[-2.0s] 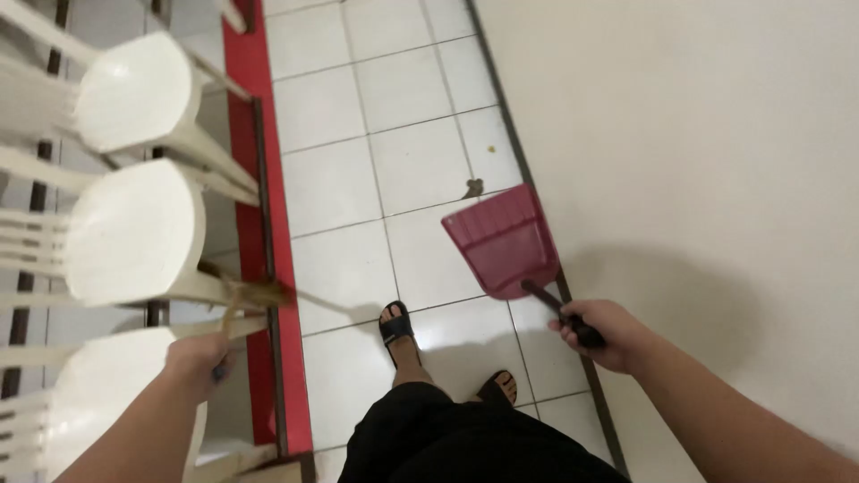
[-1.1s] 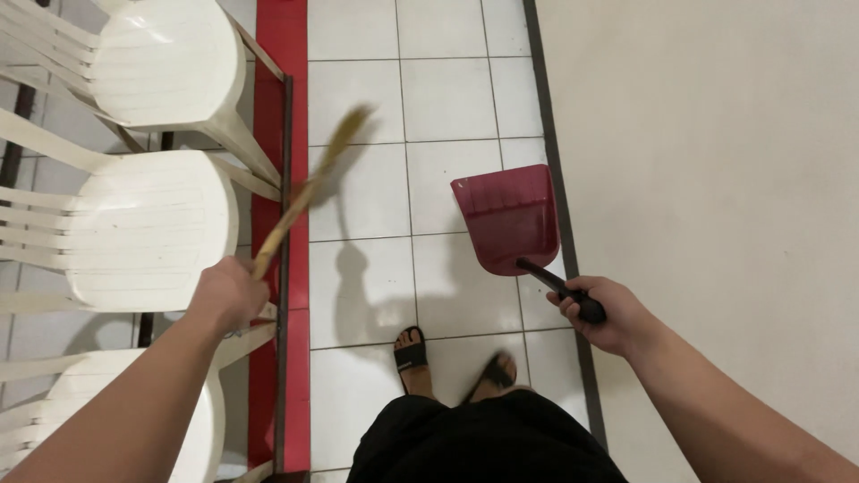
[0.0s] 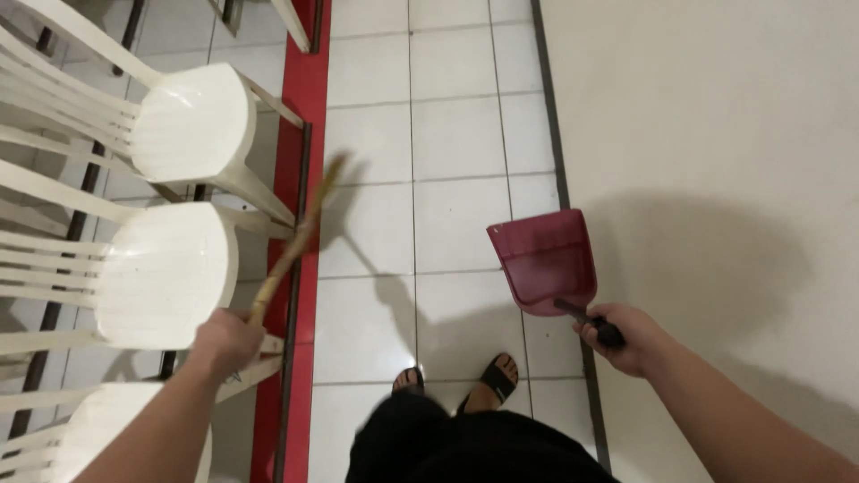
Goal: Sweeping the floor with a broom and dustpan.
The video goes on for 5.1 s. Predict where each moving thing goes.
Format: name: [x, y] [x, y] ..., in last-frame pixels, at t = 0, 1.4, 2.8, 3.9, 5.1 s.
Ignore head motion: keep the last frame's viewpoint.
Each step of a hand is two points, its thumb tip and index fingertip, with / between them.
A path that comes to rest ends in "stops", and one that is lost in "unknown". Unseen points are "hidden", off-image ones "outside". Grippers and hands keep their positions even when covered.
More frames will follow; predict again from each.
straw broom with wooden handle: [298, 241] [522, 324] [483, 213] [237, 140] [327, 123]
maroon dustpan with black handle: [548, 266] [556, 189] [552, 276] [423, 93] [500, 37]
left hand: [257, 326]/[252, 325] [462, 301]/[450, 302] [419, 197]/[414, 206] [224, 196]/[225, 206] [321, 133]/[322, 141]
right hand: [595, 309]/[590, 318] [605, 280]/[581, 287] [600, 324]/[590, 333] [476, 123]/[475, 135] [553, 47]/[548, 64]

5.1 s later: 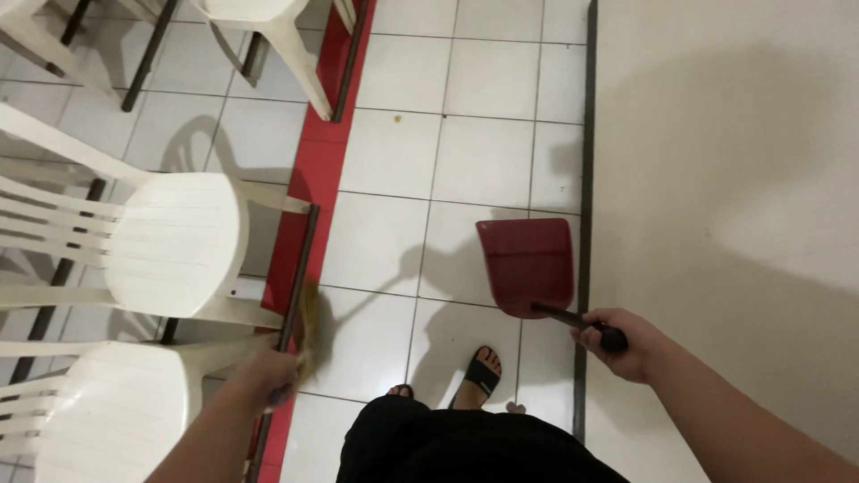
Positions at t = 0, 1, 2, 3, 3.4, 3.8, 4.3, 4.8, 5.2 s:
straw broom with wooden handle: [305, 346] [284, 132] [301, 78] [501, 195] [537, 242] [527, 105] [515, 144] [471, 36] outside
maroon dustpan with black handle: [529, 271] [512, 208] [464, 154] [580, 94] [604, 105] [612, 121] [593, 123] [567, 112] [496, 71]
left hand: [295, 361]/[294, 377] [257, 209]/[257, 218] [246, 146]/[251, 145] [419, 190]/[424, 199] [507, 227]/[477, 224] [487, 139]/[471, 135] [441, 139]/[441, 147] [420, 90]/[413, 90] [300, 37]/[313, 25]
right hand: [591, 314]/[582, 327] [569, 248]/[562, 261] [507, 194]/[502, 205] [613, 168]/[608, 180] [645, 179]/[638, 189] [649, 191]/[642, 200] [628, 183]/[623, 191] [598, 170]/[593, 178] [532, 106]/[523, 118]

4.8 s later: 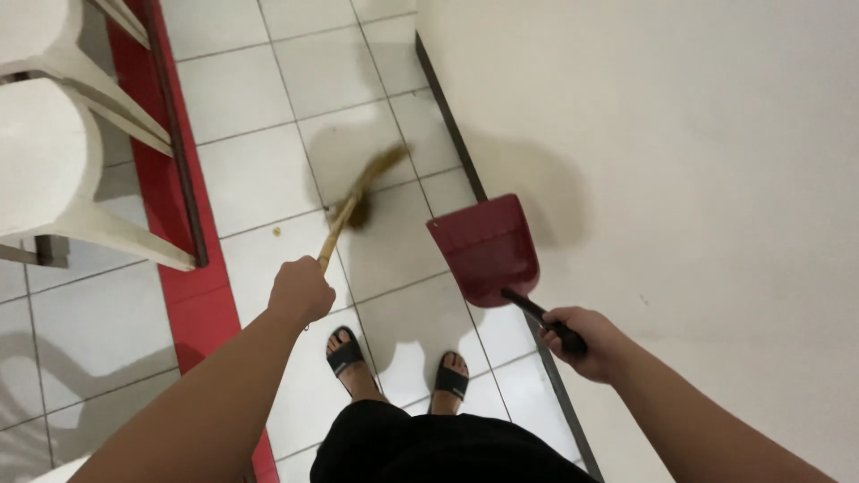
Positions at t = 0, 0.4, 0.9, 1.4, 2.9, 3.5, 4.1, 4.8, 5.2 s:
straw broom with wooden handle: [352, 204] [194, 184] [196, 297] [193, 198] outside outside outside outside outside
maroon dustpan with black handle: [490, 256] [400, 239] [306, 220] [351, 196] [164, 263] outside outside outside outside
left hand: [323, 287]/[313, 285] [141, 313]/[149, 281] [189, 340]/[182, 345] [152, 308]/[152, 299] outside outside outside outside outside
right hand: [549, 314]/[547, 322] [458, 273]/[454, 285] [387, 249]/[389, 259] [410, 213]/[409, 223] [220, 201]/[233, 205] [17, 224]/[36, 229] outside outside outside

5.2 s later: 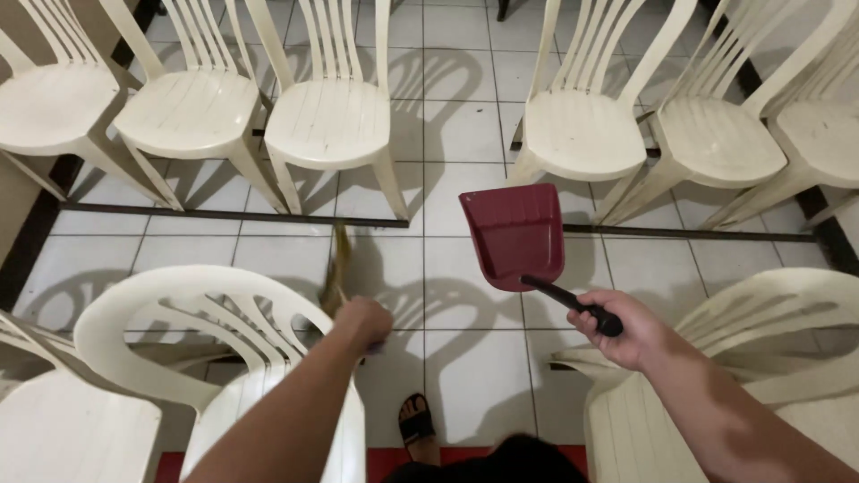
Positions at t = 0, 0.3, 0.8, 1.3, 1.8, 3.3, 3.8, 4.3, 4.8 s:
straw broom with wooden handle: [338, 279] [420, 297] [468, 100] [469, 17] [451, 71] outside outside outside outside
maroon dustpan with black handle: [517, 243] [510, 219] [524, 135] [529, 68] outside outside outside outside outside
left hand: [378, 328]/[373, 343] [401, 306]/[400, 308] [458, 148]/[444, 161] [459, 68]/[454, 81] [440, 86]/[438, 86] outside outside outside outside
right hand: [588, 297]/[580, 309] [579, 266]/[572, 281] [582, 170]/[576, 184] [584, 99]/[580, 112] [561, 6]/[556, 18] outside outside outside outside

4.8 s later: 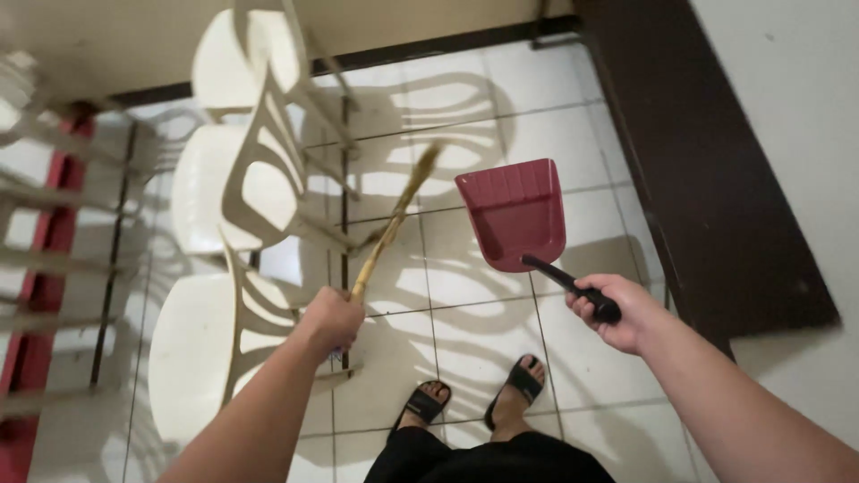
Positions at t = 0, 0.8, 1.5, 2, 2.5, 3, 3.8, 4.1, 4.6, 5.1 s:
straw broom with wooden handle: [392, 225] [386, 317] [404, 111] [354, 159] [393, 191] [400, 22] outside outside outside [504, 20]
maroon dustpan with black handle: [515, 221] [522, 168] [497, 84] [484, 42] outside outside outside outside outside [538, 93]
left hand: [358, 307]/[360, 315] [355, 324]/[355, 324] [366, 172]/[369, 182] [341, 206]/[340, 218] [362, 212]/[364, 214] [379, 38]/[377, 33] outside outside outside outside/[446, 6]
right hand: [582, 281]/[575, 292] [598, 201]/[598, 216] [558, 115]/[556, 129] [542, 59]/[540, 73] [551, 11]/[548, 26] [578, 21]/[572, 35] [561, 15]/[555, 26] outside [535, 21]/[525, 33] [523, 133]/[517, 140]

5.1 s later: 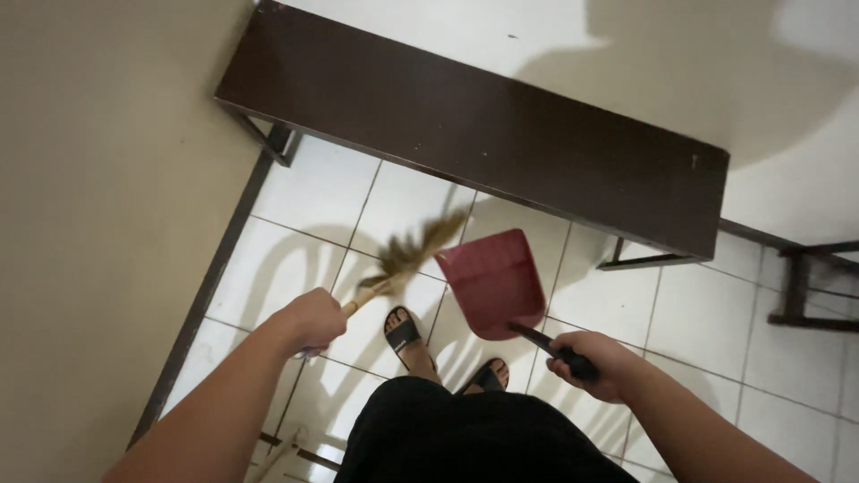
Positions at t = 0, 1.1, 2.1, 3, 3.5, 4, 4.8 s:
straw broom with wooden handle: [392, 279] [284, 316] [437, 259] [250, 292] [399, 183] [505, 244] [312, 249]
maroon dustpan with black handle: [495, 288] [495, 285] [521, 311] [442, 260] [538, 328] [578, 393] [566, 330]
left hand: [335, 323]/[331, 337] [251, 346]/[260, 349] [311, 312]/[322, 292] [242, 332]/[237, 351] [370, 246]/[358, 239] [438, 283]/[435, 271] [261, 352]/[253, 345]
right hand: [554, 342]/[557, 350] [572, 361]/[572, 371] [560, 379]/[552, 385] [521, 317]/[518, 329] [581, 440]/[569, 456] outside [608, 405]/[610, 411]

